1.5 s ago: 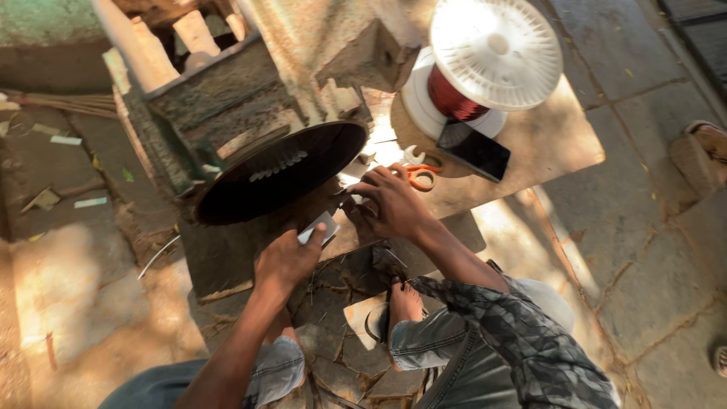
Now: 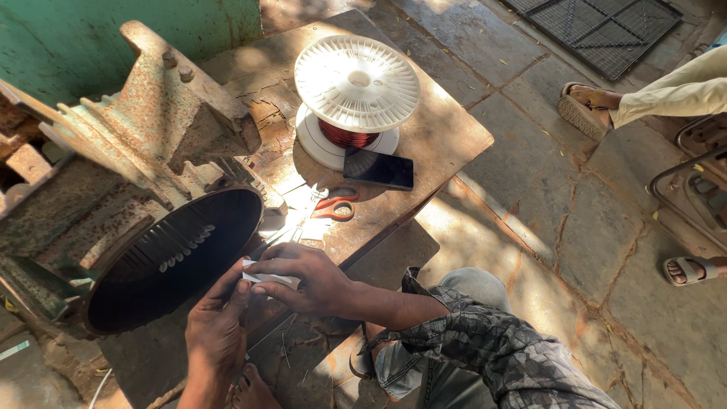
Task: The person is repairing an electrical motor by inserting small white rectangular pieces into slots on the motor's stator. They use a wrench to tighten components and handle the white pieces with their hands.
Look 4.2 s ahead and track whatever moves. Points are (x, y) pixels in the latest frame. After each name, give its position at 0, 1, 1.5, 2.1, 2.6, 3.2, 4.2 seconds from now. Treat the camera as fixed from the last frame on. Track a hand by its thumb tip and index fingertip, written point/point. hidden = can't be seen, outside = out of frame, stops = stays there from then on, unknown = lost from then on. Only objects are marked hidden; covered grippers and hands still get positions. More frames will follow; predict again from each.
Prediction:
rusty finned motor stator housing: (131, 199) (131, 199) (131, 199) (131, 199) (131, 199) (132, 215) (162, 202)
small white insulation strip: (267, 276) (253, 283) (258, 270) (230, 260) (225, 265) (224, 261) hidden
left hand: (242, 283)/(244, 265) (252, 282)/(251, 272) (225, 320)/(209, 315) (101, 351)/(76, 337) outside outside (49, 236)/(7, 245)
right hand: (259, 294)/(247, 271) (261, 294)/(259, 279) (250, 277)/(260, 257) (219, 254)/(218, 245) (211, 257)/(208, 252) (226, 266)/(205, 248) (179, 104)/(164, 78)

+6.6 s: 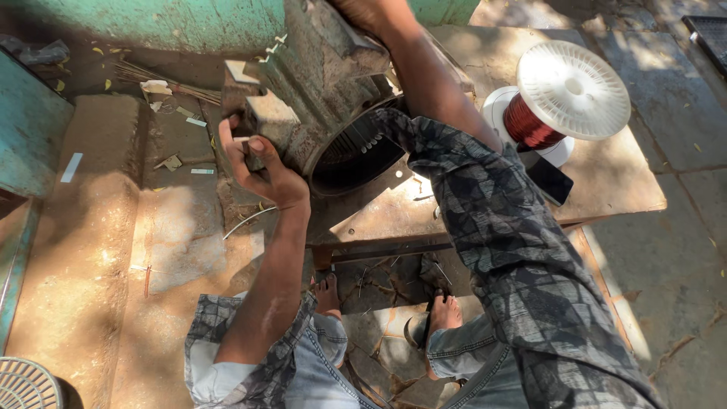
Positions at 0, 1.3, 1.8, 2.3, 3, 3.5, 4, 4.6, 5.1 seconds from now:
rusty finned motor stator housing: (335, 102) (358, 93) (349, 104) (368, 104) (383, 100) stops
small white insulation strip: hidden hidden outside (373, 89) (415, 204) (412, 224) (413, 218) (414, 181) (399, 173)
left hand: (255, 138)/(243, 126) (248, 123)/(271, 99) (262, 121)/(269, 110) (273, 121)/(284, 124) (399, 195)/(397, 181) (412, 221)/(410, 216) (407, 222)/(406, 215) (381, 205)/(372, 187) (379, 215)/(368, 193)

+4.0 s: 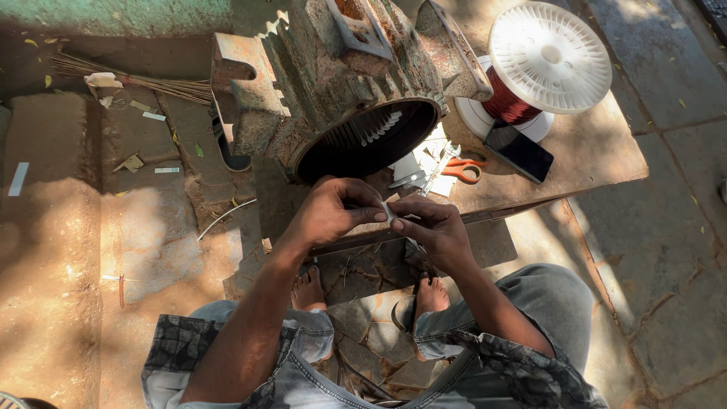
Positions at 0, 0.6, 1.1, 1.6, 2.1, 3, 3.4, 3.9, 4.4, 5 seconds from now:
small white insulation strip: (389, 212) (387, 171) (370, 164) hidden hidden hidden hidden hidden hidden hidden
left hand: (383, 218)/(381, 210) (354, 201)/(343, 181) (353, 212)/(339, 189) (352, 212)/(339, 190) (352, 212)/(336, 190) (354, 209)/(338, 191) (352, 212)/(340, 191) (356, 171)/(353, 126) (355, 123)/(352, 116) (340, 109)/(333, 99)
right hand: (395, 226)/(390, 209) (378, 174)/(382, 165) (365, 156)/(372, 150) (355, 152)/(362, 152) (351, 157)/(357, 155) (355, 157)/(359, 159) (354, 157)/(358, 161) (358, 164)/(362, 165) (373, 157)/(371, 147) (376, 150)/(375, 142)

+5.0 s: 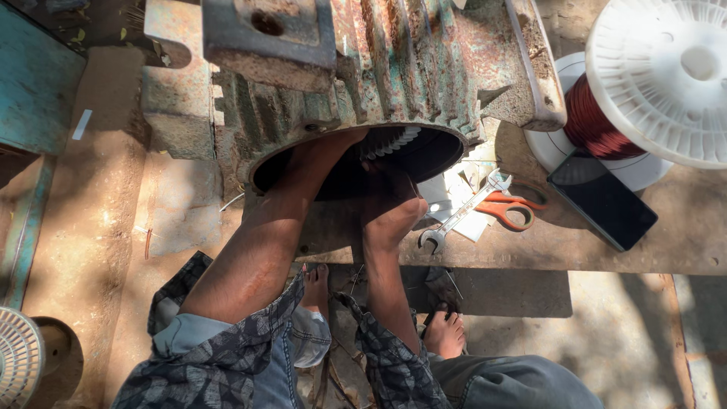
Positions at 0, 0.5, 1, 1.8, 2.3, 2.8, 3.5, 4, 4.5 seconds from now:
left hand: (379, 92)/(375, 77) (344, 101)/(338, 87) (341, 91)/(330, 71) (339, 97)/(334, 91) (326, 90)/(322, 85) (332, 96)/(329, 87) (359, 93)/(358, 75) (362, 96)/(359, 82) (350, 203)/(351, 195)
right hand: (374, 172)/(375, 159) (376, 169)/(381, 159) (426, 192)/(377, 165) (433, 201)/(379, 166) (429, 207)/(377, 168) (408, 192)/(376, 169) (362, 183)/(366, 172) (366, 186)/(366, 178) (351, 193)/(364, 185)

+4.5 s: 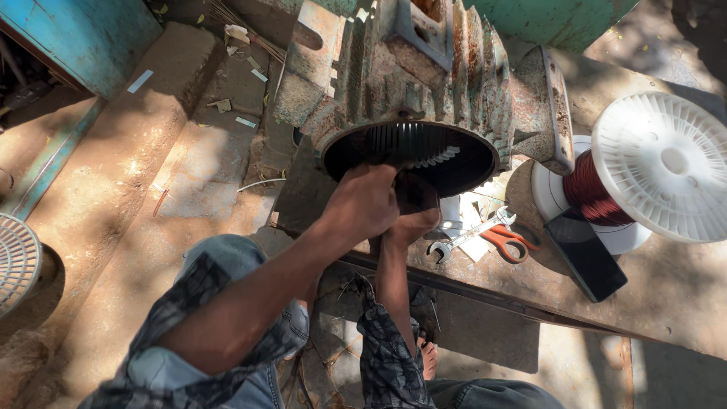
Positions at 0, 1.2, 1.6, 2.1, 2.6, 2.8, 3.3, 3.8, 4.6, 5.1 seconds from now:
left hand: (387, 190)/(387, 185) (383, 237)/(379, 223) (392, 223)/(380, 209) (413, 133)/(410, 110) (386, 100)/(379, 98) (387, 102)/(380, 96) (381, 106)/(384, 96) (381, 105)/(377, 107) (399, 175)/(399, 170) (394, 240)/(406, 212)
right hand: (395, 178)/(406, 175) (466, 220)/(476, 216) (463, 223)/(467, 216) (466, 238)/(479, 233) (485, 232)/(492, 231) (487, 233)/(496, 233) (487, 233)/(494, 233) (487, 229)/(498, 227) (467, 229)/(487, 223) (474, 228)/(479, 226)

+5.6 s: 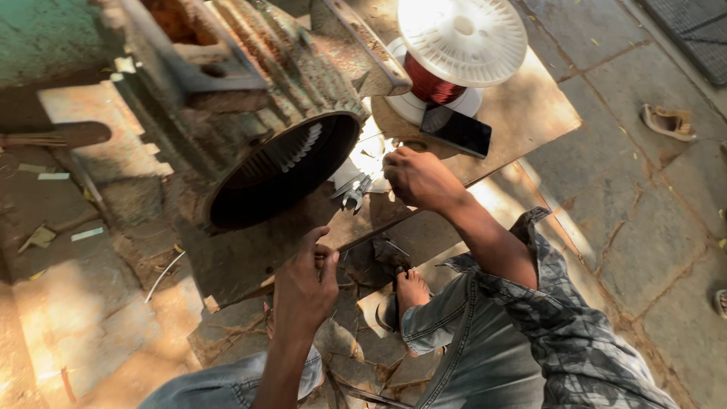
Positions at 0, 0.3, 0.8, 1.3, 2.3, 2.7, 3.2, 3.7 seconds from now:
small white insulation strip: hidden (388, 163) (331, 260) (336, 267) stops
left hand: (334, 256)/(328, 232) (337, 266)/(328, 246) (324, 254)/(319, 245) (331, 257)/(326, 247) (323, 253)/(320, 242) (328, 255)/(324, 246) (327, 256)/(327, 248) (324, 256)/(326, 253)
right hand: (392, 184)/(395, 180) (404, 163)/(404, 160) (356, 252)/(350, 242) (348, 244)/(342, 229) (343, 250)/(338, 237) (342, 248)/(338, 239) (339, 254)/(335, 245) (338, 252)/(339, 249)

